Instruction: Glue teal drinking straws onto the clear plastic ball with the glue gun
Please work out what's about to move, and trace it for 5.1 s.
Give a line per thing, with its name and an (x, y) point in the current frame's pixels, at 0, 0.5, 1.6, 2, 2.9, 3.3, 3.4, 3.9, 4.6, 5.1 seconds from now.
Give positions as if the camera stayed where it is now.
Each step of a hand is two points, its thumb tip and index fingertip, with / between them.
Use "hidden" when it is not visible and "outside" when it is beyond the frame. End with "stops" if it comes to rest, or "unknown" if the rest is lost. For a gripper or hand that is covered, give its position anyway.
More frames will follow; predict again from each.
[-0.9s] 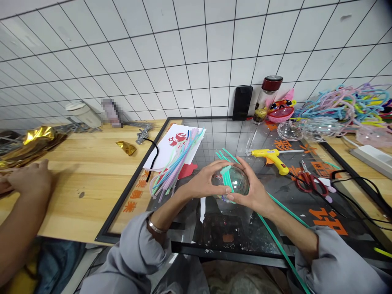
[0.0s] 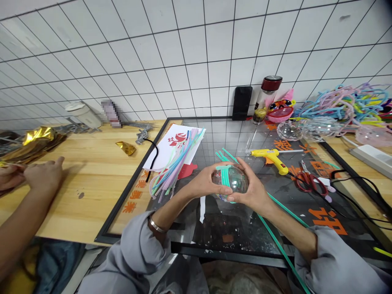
clear plastic ball with teal bands: (230, 182) (225, 172) (220, 166) (221, 166) (226, 175) (228, 179) stops
teal flexible straw: (228, 177) (215, 154) (209, 150) (209, 151) (227, 175) (229, 176) (229, 176) (232, 180) (246, 187) (246, 188)
left hand: (234, 193)/(236, 166) (220, 165)/(225, 158) (208, 151)/(220, 153) (211, 153)/(222, 154) (231, 181)/(226, 159) (234, 190)/(233, 163) (234, 190)/(233, 163) (235, 194)/(237, 163) (233, 187)/(231, 162) (233, 187)/(230, 165)
right hand: (225, 197)/(236, 158) (231, 187)/(235, 159) (236, 177)/(229, 170) (228, 185)/(232, 186) (245, 169)/(242, 162) (243, 173)/(234, 163) (243, 173)/(234, 163) (240, 181)/(230, 167) (262, 159)/(276, 159) (269, 156)/(276, 157)

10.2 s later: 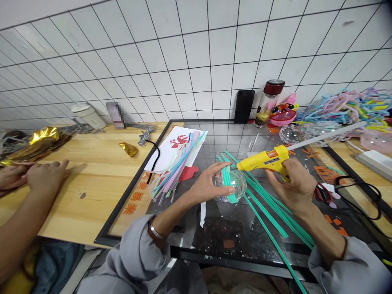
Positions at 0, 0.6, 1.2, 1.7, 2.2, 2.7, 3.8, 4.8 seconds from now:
teal flexible straw: (247, 192) (247, 192) (247, 192) (247, 192) (247, 192) (247, 192) (247, 191) (242, 175)
right hand: (265, 167)/(274, 171) (265, 167)/(273, 173) (265, 168)/(273, 173) (264, 168)/(273, 172) (265, 168)/(272, 170) (264, 169)/(270, 170) (260, 162)/(272, 158) (241, 178)/(236, 174)

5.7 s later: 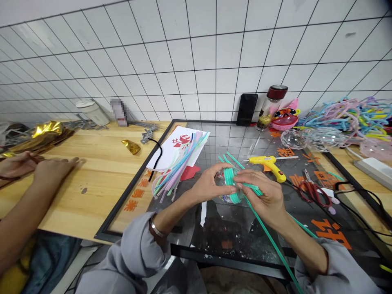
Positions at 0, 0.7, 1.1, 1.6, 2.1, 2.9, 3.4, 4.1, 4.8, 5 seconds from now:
clear plastic ball with teal bands: (231, 185) (232, 184) (234, 184) (232, 179) (222, 170) (222, 170) (224, 173) (227, 174) stops
teal flexible straw: (243, 184) (243, 182) (242, 182) (229, 178) (222, 170) (231, 171) (232, 173) (231, 175) (227, 170) (227, 169)
left hand: (237, 190)/(233, 168) (238, 188)/(237, 169) (238, 211)/(238, 167) (236, 198)/(230, 164) (206, 167)/(229, 161) (209, 160)/(229, 160) (212, 163)/(230, 163) (211, 166)/(229, 164) (217, 166)/(229, 164) (220, 168)/(233, 167)
right hand: (241, 185)/(233, 182) (241, 183)/(234, 180) (241, 182)/(234, 179) (251, 176)/(250, 162) (253, 168)/(240, 166) (247, 181)/(240, 173) (249, 178)/(244, 179) (250, 175)/(248, 183) (238, 181)/(243, 156) (238, 182)/(242, 156)

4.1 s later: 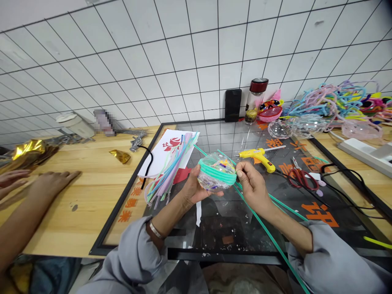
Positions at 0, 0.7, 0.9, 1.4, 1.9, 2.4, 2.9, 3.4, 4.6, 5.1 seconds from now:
clear plastic ball with teal bands: (217, 171) (217, 170) (217, 171) (219, 171) (220, 171) (221, 173) (221, 173) (220, 171) (222, 179) (222, 180)
teal flexible straw: (220, 171) (217, 167) (216, 167) (218, 167) (217, 166) (218, 167) (218, 167) (218, 166) (231, 183) (228, 173)
left hand: (199, 165)/(219, 161) (205, 165)/(219, 161) (208, 167)/(223, 164) (208, 171)/(222, 160) (218, 179)/(217, 158) (223, 183)/(217, 157) (224, 184)/(216, 157) (225, 185)/(216, 155) (221, 195)/(232, 174) (224, 202)/(222, 154)
right hand: (238, 170)/(238, 178) (227, 177)/(232, 151) (226, 178)/(231, 152) (229, 179)/(229, 154) (228, 182)/(229, 154) (224, 185)/(231, 155) (223, 186)/(230, 156) (226, 185)/(231, 153) (232, 177)/(225, 162) (222, 200)/(223, 160)

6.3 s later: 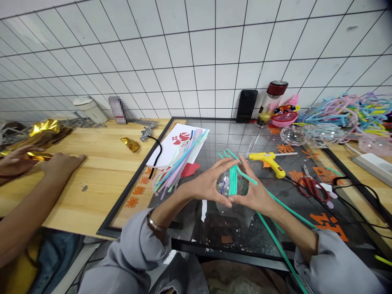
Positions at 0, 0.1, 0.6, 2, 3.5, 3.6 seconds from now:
left hand: (234, 212)/(241, 161) (233, 211)/(241, 161) (234, 205)/(238, 161) (232, 200)/(236, 164) (234, 204)/(237, 166) (234, 204)/(236, 165)
right hand: (227, 198)/(239, 155) (227, 200)/(239, 155) (228, 198)/(236, 163) (228, 194)/(233, 166) stops

